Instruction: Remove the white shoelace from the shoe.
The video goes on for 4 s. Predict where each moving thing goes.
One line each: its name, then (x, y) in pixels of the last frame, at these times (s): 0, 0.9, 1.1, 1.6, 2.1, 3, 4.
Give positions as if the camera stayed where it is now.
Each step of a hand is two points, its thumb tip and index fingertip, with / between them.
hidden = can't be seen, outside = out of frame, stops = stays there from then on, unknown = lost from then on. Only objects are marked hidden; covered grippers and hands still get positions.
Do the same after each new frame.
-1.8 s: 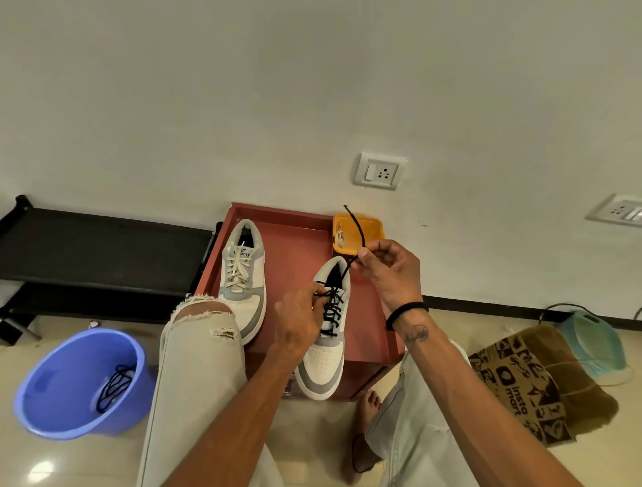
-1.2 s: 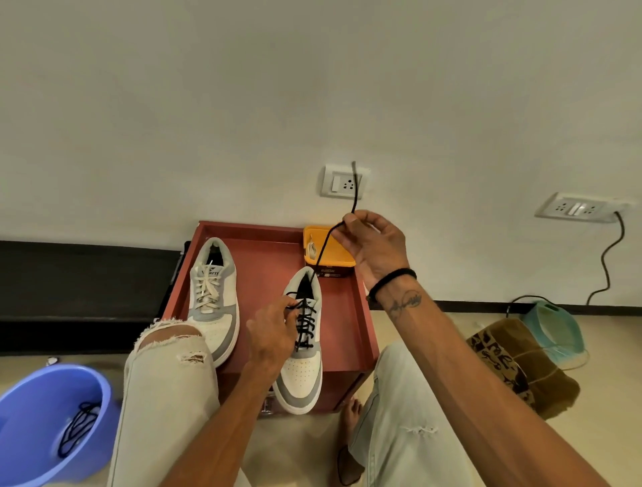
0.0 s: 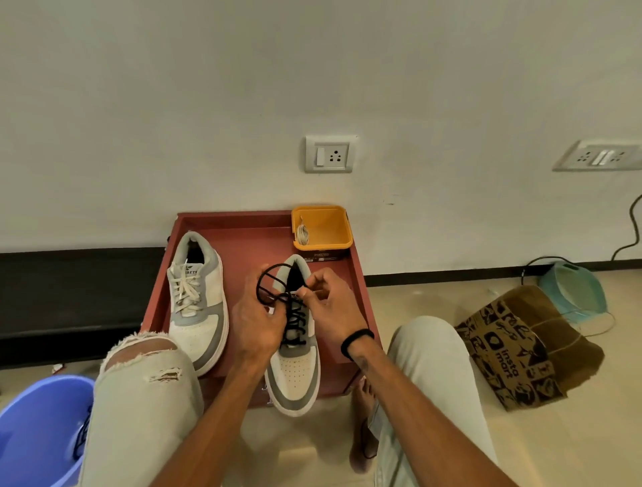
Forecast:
black shoelace: (288, 301) (300, 307) (302, 306) (297, 315) (289, 309) (285, 289) (281, 281)
left hand: (282, 296)/(267, 265) (267, 298)/(234, 282) (252, 282)/(231, 269) (210, 283)/(203, 264) (286, 312)/(290, 289) (283, 281)/(281, 274) (276, 269)/(273, 268)
right hand: (302, 290)/(308, 287) (343, 260)/(346, 258) (362, 257)/(365, 254) (371, 273)/(381, 275) (292, 327)/(302, 280) (280, 304)/(283, 262) (285, 292)/(288, 264)

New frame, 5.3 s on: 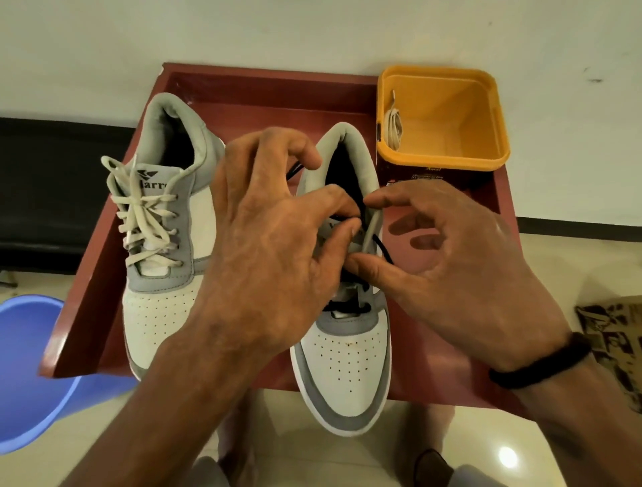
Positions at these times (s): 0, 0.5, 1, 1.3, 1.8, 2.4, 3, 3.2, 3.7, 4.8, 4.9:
black shoelace: (353, 256) (357, 256) (360, 257) (354, 253) (314, 239) (345, 277) (366, 260) (356, 269) (340, 259) (350, 265) (338, 276)
right hand: (350, 264)/(364, 191) (347, 271)/(362, 195) (349, 266)/(368, 197) (350, 266)/(363, 197) (345, 261)/(364, 196) (335, 260)/(327, 231) (415, 210)/(423, 208) (367, 214)/(367, 190) (341, 231)/(332, 220) (372, 186)/(367, 171) (341, 241)/(333, 221)

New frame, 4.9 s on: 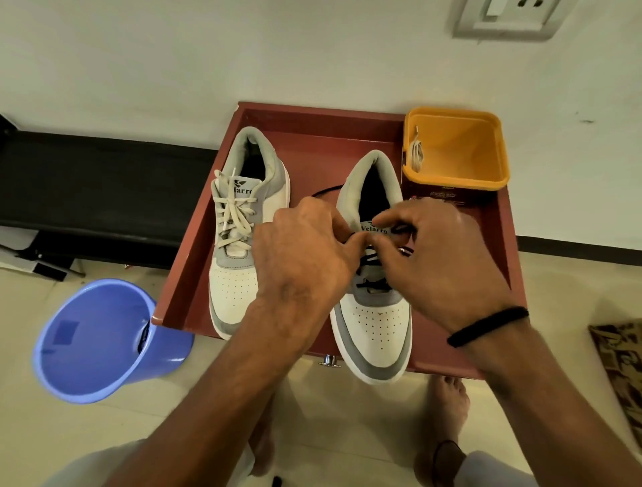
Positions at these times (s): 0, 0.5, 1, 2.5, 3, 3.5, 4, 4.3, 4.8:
black shoelace: (373, 259) (387, 255) (404, 247) (379, 260) (385, 256) (385, 257) (378, 258) (389, 253) (417, 255)
left hand: (378, 227)/(350, 231) (378, 235)/(346, 227) (376, 235)/(343, 235) (373, 227)/(347, 235) (373, 232)/(351, 238) (374, 235)/(353, 244) (373, 235)/(350, 239) (373, 234)/(352, 243) (372, 235)/(353, 250)
right hand: (377, 233)/(371, 220) (410, 203)/(405, 205) (451, 180)/(451, 182) (368, 244)/(366, 234) (396, 244)/(388, 211) (400, 231)/(401, 236) (380, 249)/(376, 240) (410, 212)/(408, 212) (453, 158)/(451, 161)

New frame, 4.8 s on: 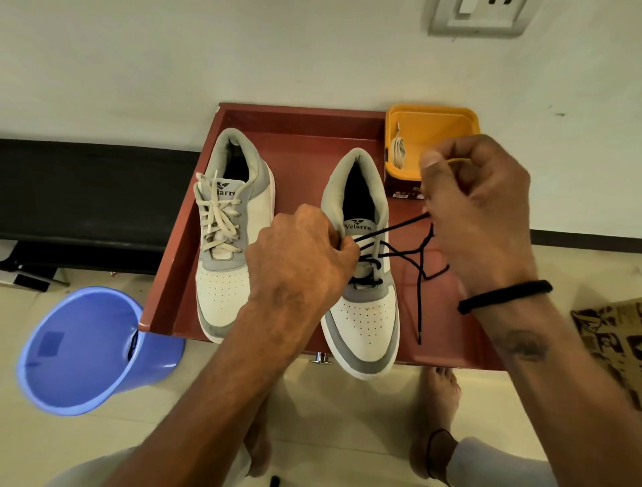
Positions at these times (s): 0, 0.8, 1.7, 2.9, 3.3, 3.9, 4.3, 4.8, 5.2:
black shoelace: (399, 249) (399, 237) (402, 256) (386, 247) (379, 250) (365, 244) (383, 241) (381, 240) (363, 244)
left hand: (355, 231)/(338, 247) (356, 232)/(335, 248) (370, 232)/(365, 243) (372, 244)/(376, 224) (363, 217)/(363, 177) (327, 182)/(317, 178) (378, 238)/(373, 213) (371, 243)/(373, 225) (340, 178)/(338, 200)
right hand: (430, 153)/(428, 156) (433, 169)/(427, 172) (429, 253)/(421, 210) (373, 261)/(376, 208) (373, 261)/(379, 207) (370, 263)/(377, 209) (373, 257)/(377, 208) (377, 260)/(379, 210) (372, 262)/(379, 208)

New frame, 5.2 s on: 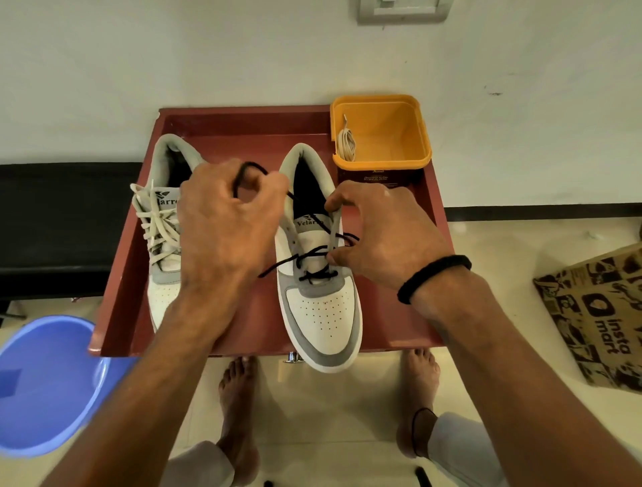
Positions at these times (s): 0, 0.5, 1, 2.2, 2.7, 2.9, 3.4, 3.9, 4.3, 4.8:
black shoelace: (309, 239) (285, 248) (317, 263) (334, 256) (332, 258) (329, 251) (338, 256) (326, 261) (307, 241) (294, 263)
left hand: (273, 175)/(277, 198) (231, 162)/(225, 183) (280, 214)/(245, 154) (293, 204)/(280, 199) (306, 215)/(305, 207) (277, 165)/(286, 163) (335, 178)/(333, 187) (305, 184)/(298, 201) (261, 142)/(285, 166) (257, 128)/(251, 160)
right hand: (324, 256)/(325, 202) (323, 257)/(325, 205) (342, 256)/(325, 202) (366, 218)/(348, 206) (362, 219)/(343, 204) (363, 214)/(341, 205) (367, 214)/(345, 205) (371, 205)/(344, 204) (369, 208)/(344, 205) (367, 213)/(342, 206)

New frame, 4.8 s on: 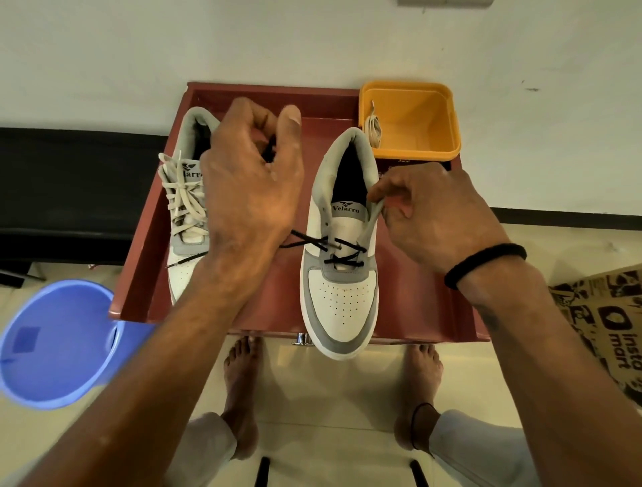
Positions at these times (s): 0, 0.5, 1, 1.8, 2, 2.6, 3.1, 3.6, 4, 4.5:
black shoelace: (316, 243) (335, 255) (336, 255) (335, 251) (340, 251) (348, 243) (344, 235) (347, 225) (358, 222) (341, 231)
left hand: (291, 102)/(281, 136) (343, 193)/(315, 210) (333, 213)/(320, 239) (341, 210)/(316, 211) (342, 209)/(314, 210) (340, 213)/(327, 228) (341, 211)/(328, 232) (337, 213)/(320, 238) (339, 213)/(320, 237) (338, 212)/(325, 234)
right hand: (391, 200)/(366, 191) (346, 238)/(343, 224) (347, 239)/(349, 226) (342, 228)/(350, 203) (351, 229)/(352, 226) (368, 197)/(364, 198) (347, 215)/(348, 214) (380, 146)/(384, 150) (403, 112)/(412, 120) (349, 226)/(335, 210)

